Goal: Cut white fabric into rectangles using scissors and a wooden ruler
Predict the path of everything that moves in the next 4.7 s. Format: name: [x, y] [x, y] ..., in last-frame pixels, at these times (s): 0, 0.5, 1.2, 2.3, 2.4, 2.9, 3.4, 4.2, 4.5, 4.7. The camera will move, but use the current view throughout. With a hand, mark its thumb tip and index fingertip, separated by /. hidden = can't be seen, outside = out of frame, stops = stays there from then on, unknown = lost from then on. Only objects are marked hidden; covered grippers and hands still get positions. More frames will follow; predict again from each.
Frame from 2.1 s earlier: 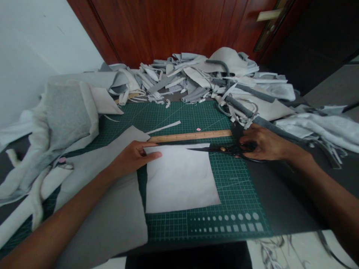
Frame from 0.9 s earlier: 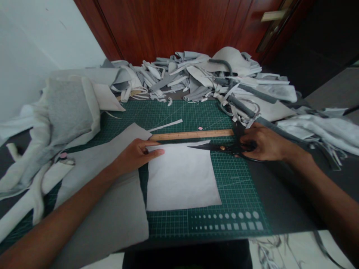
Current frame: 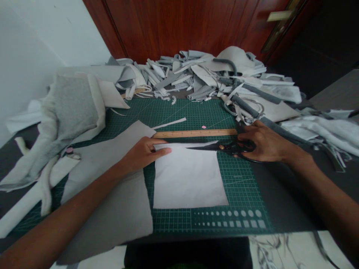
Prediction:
left hand: [171, 151]/[169, 151] [172, 151]/[170, 152] [172, 151]/[170, 151] [171, 151]/[170, 152] [172, 151]/[171, 152] [172, 151]/[171, 152] [175, 152]/[175, 150] stops

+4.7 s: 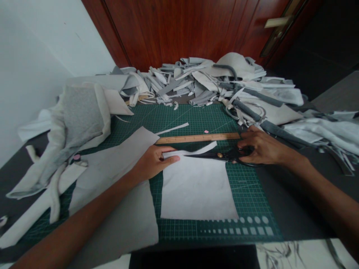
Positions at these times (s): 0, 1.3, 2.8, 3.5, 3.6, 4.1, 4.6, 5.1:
black tailor's scissors: [224, 155] [221, 156] [218, 157] [214, 156] [214, 156] [213, 156] [209, 155] [209, 155]
left hand: [181, 158]/[180, 157] [183, 161]/[183, 154] [184, 161]/[184, 155] [182, 164]/[184, 154] [182, 164]/[184, 154] [183, 164]/[183, 154] [183, 164]/[184, 148] [182, 164]/[182, 145]
right hand: [233, 161]/[245, 156] [234, 158]/[242, 157] [231, 158]/[240, 158] [226, 157]/[235, 156] [226, 156]/[235, 156] [225, 156]/[235, 156] [222, 156]/[231, 156] [221, 157]/[230, 156]

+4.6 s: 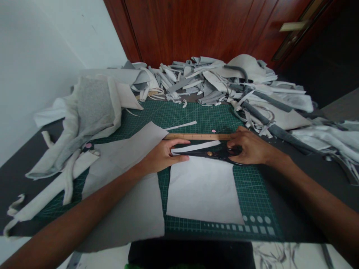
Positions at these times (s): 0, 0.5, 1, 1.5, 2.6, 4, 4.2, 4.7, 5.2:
black tailor's scissors: [215, 153] [215, 154] [213, 153] [212, 152] [236, 123] [231, 126] stops
white fabric square: [204, 188] [203, 187] [202, 188] [202, 188] [198, 186] [198, 184] stops
left hand: [190, 159]/[191, 144] [189, 159]/[190, 142] [190, 159]/[191, 142] [189, 159]/[191, 141] [186, 153]/[178, 128] [219, 185]/[234, 166] [216, 179]/[227, 161] [187, 145]/[191, 133] [184, 147]/[188, 143]
right hand: [227, 155]/[237, 156] [226, 156]/[236, 156] [226, 155]/[235, 155] [223, 155]/[230, 153] [239, 132]/[250, 140] [242, 133]/[248, 138] [242, 133]/[248, 137] [242, 133]/[249, 137] [243, 134]/[252, 139]

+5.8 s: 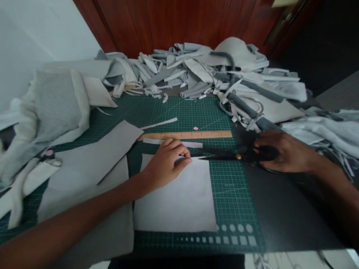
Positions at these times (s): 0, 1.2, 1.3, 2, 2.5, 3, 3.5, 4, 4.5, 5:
black tailor's scissors: [242, 157] [236, 158] [236, 158] [235, 158] [235, 159] [235, 160] [236, 160] [236, 160] [244, 151] [238, 158]
left hand: [190, 158]/[187, 161] [193, 158]/[186, 161] [193, 159]/[187, 162] [192, 158]/[186, 161] [191, 158]/[186, 162] [192, 159]/[186, 162] [191, 159]/[187, 162] [191, 160]/[186, 162] [187, 159]/[184, 161] [180, 156]/[178, 160]
right hand: [257, 159]/[260, 157] [251, 162]/[255, 157] [250, 162]/[255, 157] [250, 164]/[255, 159] [250, 164]/[255, 160] [248, 166]/[257, 161] [247, 166]/[257, 161] [248, 165]/[260, 163] [254, 157]/[262, 158] [251, 164]/[261, 163]

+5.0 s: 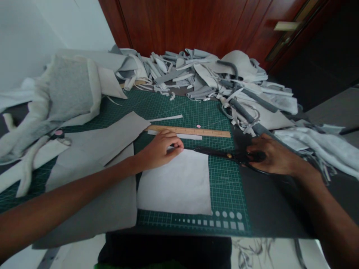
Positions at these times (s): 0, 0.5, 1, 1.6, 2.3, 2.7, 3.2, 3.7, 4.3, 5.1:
black tailor's scissors: [233, 156] [234, 158] [231, 156] [224, 155] [223, 155] [223, 155] [226, 151] [222, 155] [220, 152] [215, 154]
left hand: [183, 148]/[180, 152] [183, 149]/[180, 152] [183, 149]/[179, 153] [182, 149]/[179, 153] [182, 150]/[178, 153] [182, 150]/[178, 153] [181, 151]/[178, 153] [168, 150]/[165, 152] stops
right hand: [244, 162]/[253, 162] [245, 164]/[253, 163] [244, 162]/[250, 161] [236, 160]/[244, 159] [234, 160]/[244, 159] [233, 160]/[243, 159] [235, 157]/[246, 159] [235, 159]/[243, 159] [231, 156]/[239, 155] [227, 157]/[235, 156]

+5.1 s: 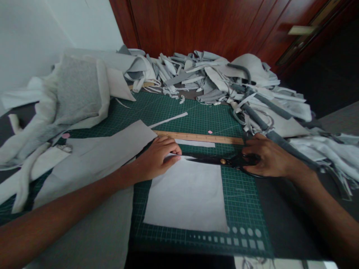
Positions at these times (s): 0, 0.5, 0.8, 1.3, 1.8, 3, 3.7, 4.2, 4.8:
right hand: [241, 165]/[250, 164] [238, 166]/[249, 164] [238, 165]/[248, 164] [237, 165]/[249, 164] [245, 166]/[253, 166] [234, 163]/[245, 163] stops

